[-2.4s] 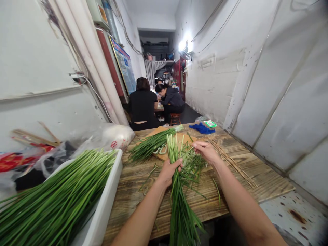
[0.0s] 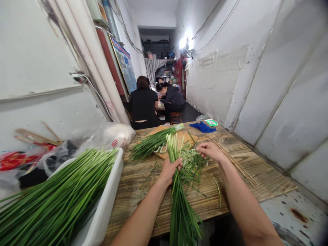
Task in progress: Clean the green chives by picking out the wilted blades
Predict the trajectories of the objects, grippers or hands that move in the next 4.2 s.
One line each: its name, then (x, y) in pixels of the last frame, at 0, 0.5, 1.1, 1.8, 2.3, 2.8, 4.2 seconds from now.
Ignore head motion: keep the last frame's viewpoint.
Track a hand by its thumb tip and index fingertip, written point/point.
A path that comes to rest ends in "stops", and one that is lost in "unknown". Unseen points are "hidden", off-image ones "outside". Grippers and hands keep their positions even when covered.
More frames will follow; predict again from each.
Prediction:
right hand: (195, 150)/(198, 152) (199, 140)/(201, 144) (198, 151)/(202, 154) (197, 145)/(200, 149) (203, 139)/(208, 145) (191, 145)/(189, 149) (198, 141)/(201, 145)

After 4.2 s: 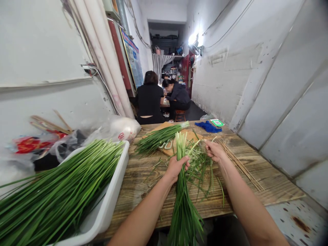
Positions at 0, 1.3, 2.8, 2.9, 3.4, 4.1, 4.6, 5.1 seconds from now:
small bunch of chive blades: (211, 161) (207, 163) (211, 169) (213, 172) (215, 171) (205, 167) (204, 168) (203, 169)
right hand: (203, 140)/(206, 144) (199, 143)/(205, 149) (195, 151)/(195, 153) (195, 152)/(198, 156) (196, 151)/(198, 154) (196, 148)/(195, 144) (191, 150)/(191, 152) (190, 147)/(193, 152)

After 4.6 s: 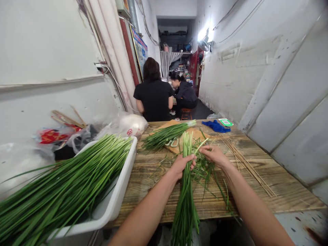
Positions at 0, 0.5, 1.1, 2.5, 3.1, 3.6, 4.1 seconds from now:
right hand: (198, 150)/(197, 151) (198, 146)/(200, 152) (204, 141)/(209, 146) (198, 149)/(202, 151) (199, 149)/(203, 152) (206, 144)/(212, 146) unknown

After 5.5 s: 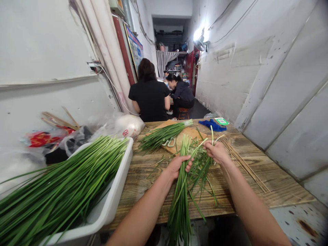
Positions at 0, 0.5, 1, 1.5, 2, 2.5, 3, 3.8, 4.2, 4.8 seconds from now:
right hand: (201, 143)/(205, 146) (198, 148)/(202, 152) (200, 151)/(200, 154) (201, 145)/(206, 151) (200, 145)/(205, 150) (205, 142)/(209, 146) (207, 139)/(211, 146) (201, 143)/(207, 149) (207, 140)/(212, 145) (200, 149)/(197, 145)

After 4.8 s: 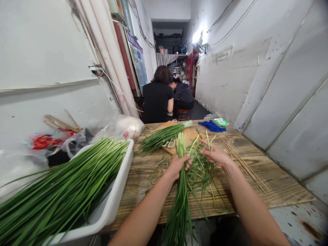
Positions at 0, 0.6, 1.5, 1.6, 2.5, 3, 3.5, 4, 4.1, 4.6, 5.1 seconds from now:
small bunch of chive blades: (211, 166) (207, 168) (204, 168) (204, 168) (206, 166) (207, 163) (208, 162) (207, 166) stops
left hand: (191, 154)/(189, 160) (192, 154)/(191, 159) (199, 162)/(200, 164) (198, 161)/(199, 162) (191, 154)/(188, 153) (190, 153)/(188, 156) (191, 155)/(191, 158) (192, 154)/(189, 157) (192, 155)/(189, 156) stops
right hand: (200, 150)/(197, 146) (193, 150)/(199, 155) (195, 148)/(201, 152) (195, 148)/(201, 152) (199, 146)/(202, 149) (204, 139)/(208, 146) (207, 137)/(212, 144) (198, 145)/(200, 143) (197, 145)/(200, 147) (196, 146)/(202, 150) (197, 148)/(204, 151)

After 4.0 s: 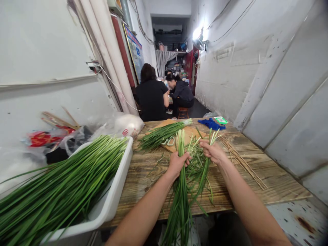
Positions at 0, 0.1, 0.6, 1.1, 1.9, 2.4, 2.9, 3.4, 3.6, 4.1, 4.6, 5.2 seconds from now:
right hand: (198, 143)/(200, 141) (197, 143)/(200, 145) (195, 144)/(202, 148) (196, 146)/(204, 149) (199, 142)/(202, 143) (200, 142)/(208, 147) (200, 141)/(201, 143) (201, 143)/(206, 145) (202, 142)/(208, 145) (198, 145)/(203, 149) (197, 146)/(205, 150) (196, 142)/(199, 147)

